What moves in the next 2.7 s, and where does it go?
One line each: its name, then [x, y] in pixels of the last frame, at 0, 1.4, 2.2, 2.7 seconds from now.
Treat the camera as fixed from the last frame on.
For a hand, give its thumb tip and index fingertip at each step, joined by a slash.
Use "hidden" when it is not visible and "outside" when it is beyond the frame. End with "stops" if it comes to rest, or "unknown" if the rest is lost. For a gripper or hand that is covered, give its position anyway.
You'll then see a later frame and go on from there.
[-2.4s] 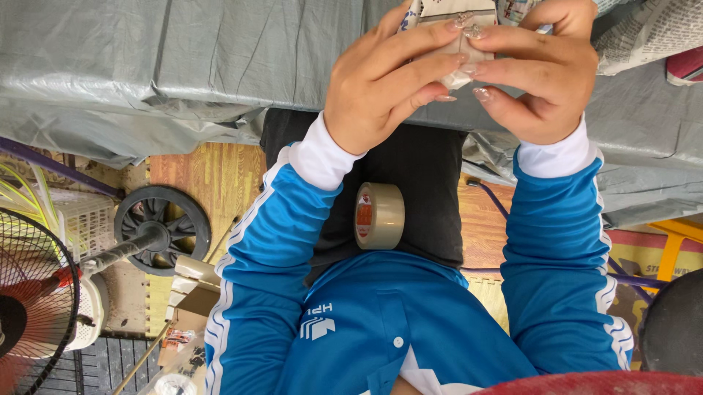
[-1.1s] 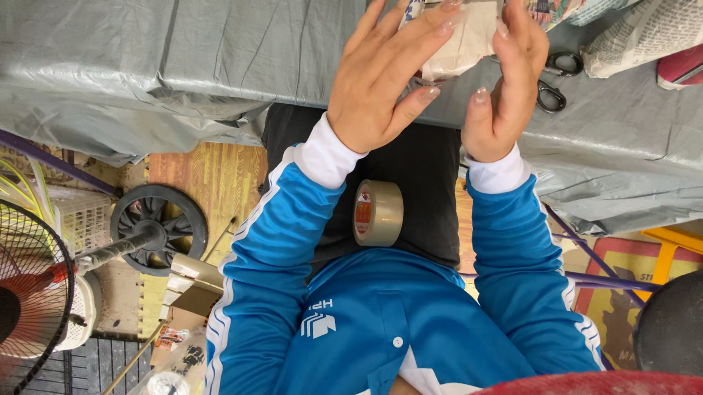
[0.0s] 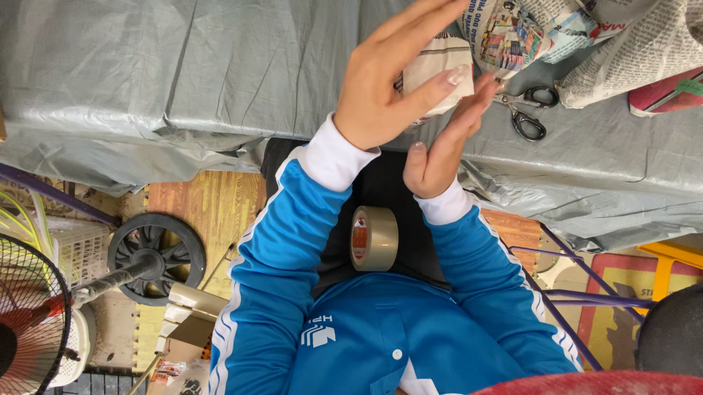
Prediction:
newspaper-wrapped bundle with red lettering: [437, 71] [321, 73] [391, 45] [420, 41]
left hand: [438, 78]/[439, 19] [226, 58]/[222, 19] [331, 28]/outside [371, 74]/[339, 20]
right hand: [414, 140]/[472, 102] [345, 117]/[390, 56] [405, 98]/[454, 50] [436, 96]/[486, 39]

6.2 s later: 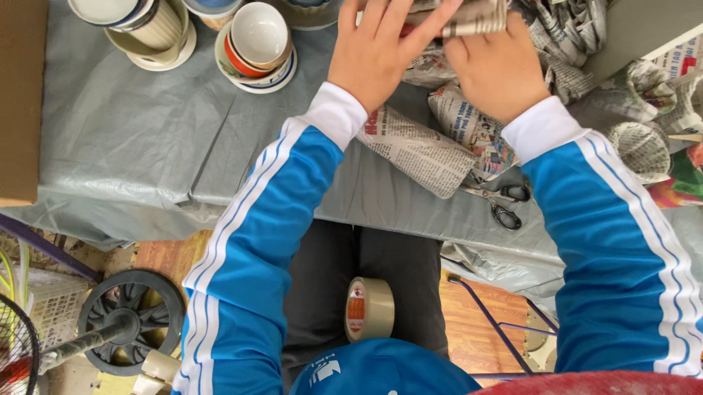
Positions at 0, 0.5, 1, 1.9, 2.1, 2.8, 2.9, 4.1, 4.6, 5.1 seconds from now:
newspaper sheet with black-and-white photo: [461, 19] [451, 83] [491, 152] [430, 211] [464, 211] [491, 218] [486, 227] [468, 213] [373, 226] [366, 238]
right hand: [464, 57]/[463, 45] [494, 137]/[497, 114] [549, 228]/[543, 224] [490, 243]/[467, 225] [502, 238]/[476, 214] [498, 240]/[557, 202] [477, 256]/[533, 200] [545, 152]/[553, 140] unknown

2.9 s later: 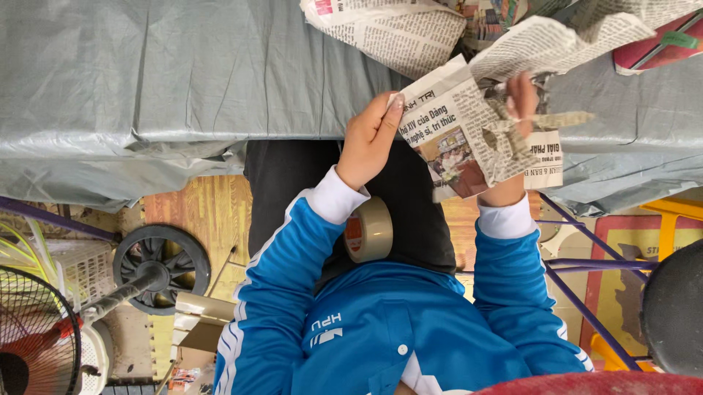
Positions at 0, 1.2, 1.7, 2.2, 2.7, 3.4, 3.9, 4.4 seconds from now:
newspaper-wrapped bundle with red lettering: [390, 31] [390, 31] [390, 31] [390, 31] [366, 20] outside outside outside
newspaper sheet with black-and-white photo: [483, 115] [462, 103] [360, 140] [354, 154] [338, 144] [336, 113] [329, 102] [337, 110]
left hand: [398, 103]/[404, 100] [391, 142]/[399, 120] [256, 98]/[279, 98] [259, 98]/[279, 107] [247, 82]/[269, 99] [244, 83]/[260, 75] [236, 81]/[252, 70] [248, 84]/[264, 76]
right hand: [473, 151]/[540, 70] outside unknown

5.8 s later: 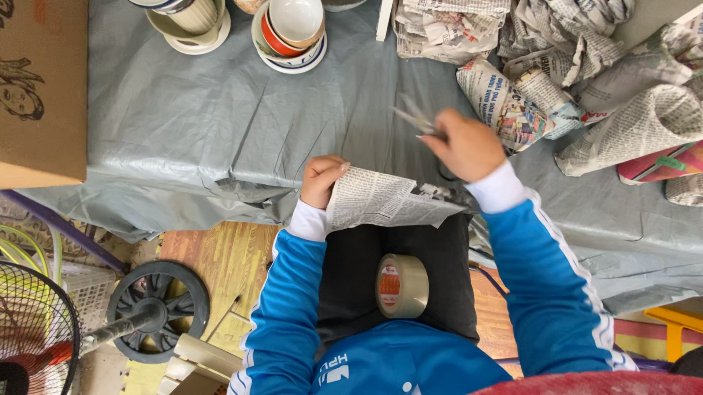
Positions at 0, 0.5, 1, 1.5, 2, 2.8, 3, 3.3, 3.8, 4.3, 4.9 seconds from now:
newspaper sheet with black-and-white photo: [384, 201] [410, 182] [408, 163] [426, 163] [420, 161] [399, 144] [399, 149] [400, 150] [409, 143] [398, 144] [401, 152]
black-handled scissors: [428, 129] [276, 102] stops
clear drinking glass: hidden hidden hidden hidden outside [424, 159] [423, 166] [430, 166] hidden hidden hidden
left hand: [344, 162]/[348, 167] [345, 150]/[355, 152] [356, 154]/[358, 140] [362, 163]/[372, 145] [364, 161]/[359, 140] [381, 178]/[379, 149] [408, 220]/[418, 193] [397, 195]/[408, 169] [392, 159]/[395, 146] [369, 154]/[363, 153] [366, 161]/[348, 164]
right hand: [425, 141]/[442, 130] [404, 50]/outside unknown

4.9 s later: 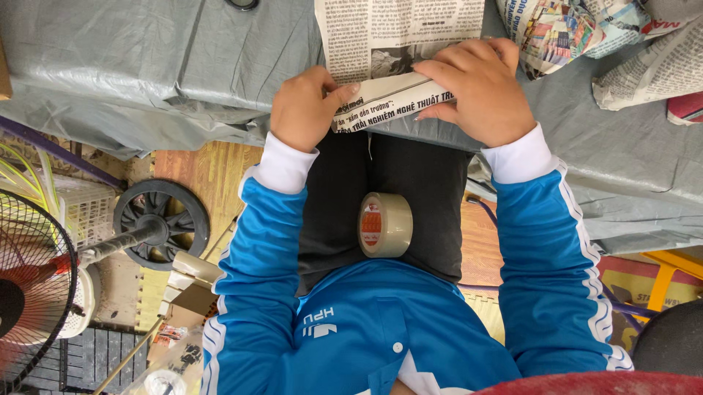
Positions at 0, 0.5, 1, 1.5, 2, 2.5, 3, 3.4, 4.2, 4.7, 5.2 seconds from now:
newspaper sheet with black-and-white photo: [395, 71] [403, 70] [401, 82] [406, 78] [408, 74] [401, 71] [398, 64] [408, 74] [427, 181] [421, 228] [410, 179]
left hand: [353, 82]/[332, 85] [401, 126]/[397, 83] [402, 134]/[379, 110] [411, 135]/[402, 89] [408, 113]/[396, 71] [393, 82]/[390, 60] [387, 97]/[380, 43] [375, 88]/[377, 46] [398, 195]/[392, 168] [405, 248]/[415, 217] [385, 198]/[374, 178]
right hand: [421, 118]/[421, 71] [425, 119]/[422, 75] [427, 130]/[433, 84] [424, 108]/[435, 70] [420, 112]/[422, 73] [418, 108]/[418, 64] [412, 81]/[413, 47] [422, 106]/[429, 53] [486, 186]/[472, 167] [446, 270]/[445, 242] [490, 200]/[501, 178]

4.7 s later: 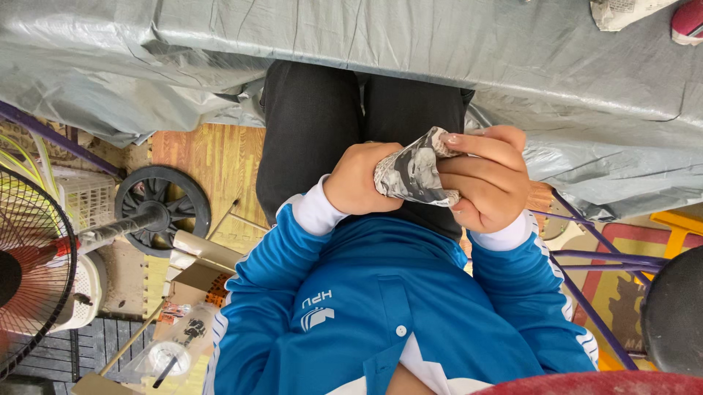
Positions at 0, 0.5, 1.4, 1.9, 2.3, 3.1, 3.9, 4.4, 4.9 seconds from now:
newspaper sheet with black-and-white photo: [415, 170] [404, 125] [408, 134] [407, 187] [404, 176] [430, 48] [486, 16] hidden hidden
roll of clear packing tape: [382, 171] [382, 171] [382, 171] [382, 171] [382, 171] [382, 171] [385, 170] [387, 173] [392, 190]
left hand: [402, 199]/[410, 164] [379, 148]/[366, 125] [392, 155]/[380, 138] [390, 181]/[381, 165] [387, 174]/[386, 154] [401, 43]/[430, 19] [384, 146]/[364, 125] [403, 210]/[393, 185] [390, 247]/[392, 217]
right hand: [441, 201]/[439, 177] [485, 131]/[495, 103] [445, 130]/[445, 133] [455, 194]/[431, 167] [449, 155]/[428, 146] [400, 77]/[419, 32] [446, 66]/[472, 24] [404, 176]/[399, 142] [410, 218]/[425, 193]

